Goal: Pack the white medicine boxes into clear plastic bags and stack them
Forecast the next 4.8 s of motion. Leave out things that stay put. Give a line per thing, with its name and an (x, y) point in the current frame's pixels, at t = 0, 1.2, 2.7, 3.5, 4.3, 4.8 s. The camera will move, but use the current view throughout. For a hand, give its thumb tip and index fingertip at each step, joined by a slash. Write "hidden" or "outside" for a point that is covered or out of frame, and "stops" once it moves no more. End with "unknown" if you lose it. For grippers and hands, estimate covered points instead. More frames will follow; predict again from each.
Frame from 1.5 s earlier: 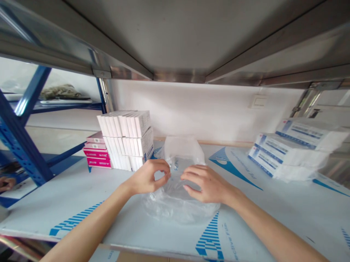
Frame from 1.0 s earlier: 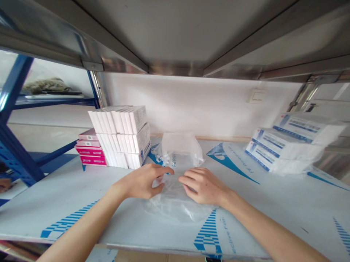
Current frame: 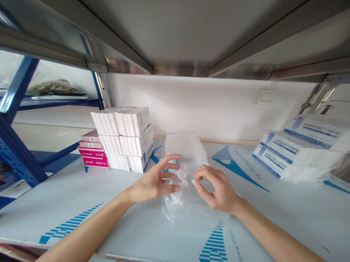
clear plastic bag: (189, 198) (196, 205) (197, 199) (198, 195) (183, 180) (178, 179)
left hand: (180, 191)/(181, 158) (172, 177)/(169, 173) (171, 167)/(162, 187) (171, 186)/(162, 195) (166, 159)/(160, 161) (165, 155)/(159, 139)
right hand: (196, 181)/(194, 181) (221, 164)/(221, 162) (232, 145)/(231, 151) (224, 151)/(227, 148) (222, 155)/(207, 164) (197, 185)/(199, 189)

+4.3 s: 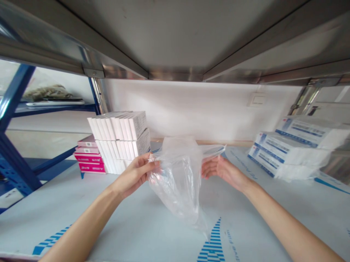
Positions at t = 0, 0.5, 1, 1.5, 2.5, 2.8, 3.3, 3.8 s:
clear plastic bag: (179, 182) (175, 182) (182, 192) (177, 186) (185, 180) (185, 164) (196, 167) (170, 185)
left hand: (162, 162)/(156, 165) (161, 158)/(156, 142) (171, 173)/(171, 165) (162, 185)/(178, 170) (163, 172)/(173, 166) (147, 157)/(152, 150) (159, 178)/(166, 178) (148, 150)/(141, 141)
right hand: (216, 157)/(203, 166) (192, 186)/(195, 190) (182, 243)/(166, 228) (187, 206)/(192, 204) (199, 180)/(195, 184) (216, 158)/(217, 160) (239, 151)/(238, 145) (231, 145)/(232, 144)

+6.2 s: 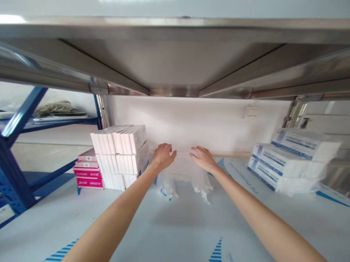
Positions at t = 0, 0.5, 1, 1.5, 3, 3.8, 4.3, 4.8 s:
clear plastic bag: (183, 166) (178, 172) (179, 168) (181, 170) (184, 168) stops
clear plastic bag: (306, 144) (306, 144) (306, 144) (306, 144) (305, 140) (191, 185) (196, 211) (193, 214)
bundle of white medicine boxes: (305, 144) (305, 144) (305, 144) (305, 144) (304, 140) (191, 187) (196, 211) (193, 214)
left hand: (175, 154)/(171, 152) (174, 162)/(174, 153) (174, 167)/(171, 159) (183, 172)/(182, 163) (299, 182)/(290, 159) (184, 201)/(184, 162) (181, 230)/(190, 192) (187, 219)/(194, 201)
right hand: (191, 155)/(192, 149) (180, 169)/(181, 159) (181, 175)/(181, 162) (193, 180)/(186, 172) (303, 146)/(326, 135) (212, 202)/(204, 166) (216, 234)/(199, 190) (201, 208)/(197, 204)

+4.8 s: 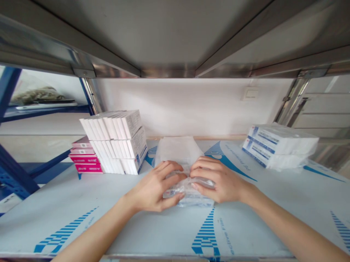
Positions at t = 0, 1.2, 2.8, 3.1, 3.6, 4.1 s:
clear plastic bag: (188, 189) (188, 187) (192, 197) (191, 191) (189, 194) (201, 198)
bundle of white medicine boxes: (188, 189) (188, 184) (187, 186) (188, 183) stops
left hand: (182, 194)/(188, 179) (177, 193)/(182, 184) (168, 207)/(164, 187) (178, 191)/(174, 170) (182, 196)/(184, 168) (182, 197)/(178, 169)
right hand: (195, 184)/(192, 181) (201, 196)/(198, 186) (211, 215)/(232, 228) (213, 194)/(217, 193) (200, 203)/(191, 168) (190, 195)/(186, 168)

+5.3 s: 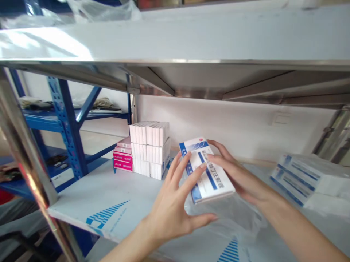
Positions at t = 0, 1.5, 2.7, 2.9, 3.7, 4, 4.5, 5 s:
clear plastic bag: (230, 218) (230, 218) (240, 213) (236, 207) (210, 206) (224, 206) (212, 183) (213, 178)
bundle of white medicine boxes: (206, 171) (118, 186) (131, 182) stops
left hand: (212, 215)/(202, 166) (117, 191)/(124, 174) (214, 187)/(212, 163) (207, 181)/(204, 178) (187, 156)/(183, 165) (197, 171)/(188, 177) (194, 160)/(185, 160) (203, 183)/(206, 167)
right hand: (209, 153)/(204, 141) (122, 205)/(137, 174) (224, 173)/(230, 175) (232, 171)/(239, 176) (243, 178)/(247, 179) (260, 174)/(265, 174) (244, 168)/(239, 183) (228, 183)/(228, 185)

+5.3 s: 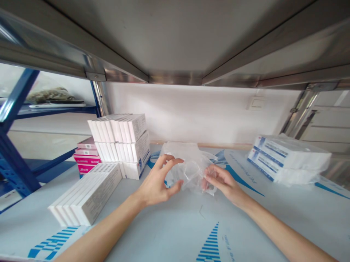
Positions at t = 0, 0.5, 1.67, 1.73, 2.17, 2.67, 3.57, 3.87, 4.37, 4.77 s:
clear plastic bag: (190, 173) (187, 170) (190, 167) (188, 167) (187, 163) (192, 174) (185, 155) (182, 158) (182, 162) (182, 157)
left hand: (180, 182)/(184, 165) (174, 176)/(181, 173) (164, 165)/(167, 164) (161, 163)/(166, 160) (156, 162)/(162, 152) (166, 154)/(173, 160) (176, 140)/(171, 128) (170, 148)/(172, 145) (178, 152)/(176, 145) (174, 137)/(175, 136)
right hand: (205, 176)/(206, 178) (201, 184)/(199, 172) (212, 169)/(212, 164) (213, 167)/(213, 164) (223, 161)/(218, 160) (215, 155)/(211, 145) (196, 142)/(195, 139) (191, 150)/(191, 140) (182, 156)/(184, 147) (192, 145)/(189, 144)

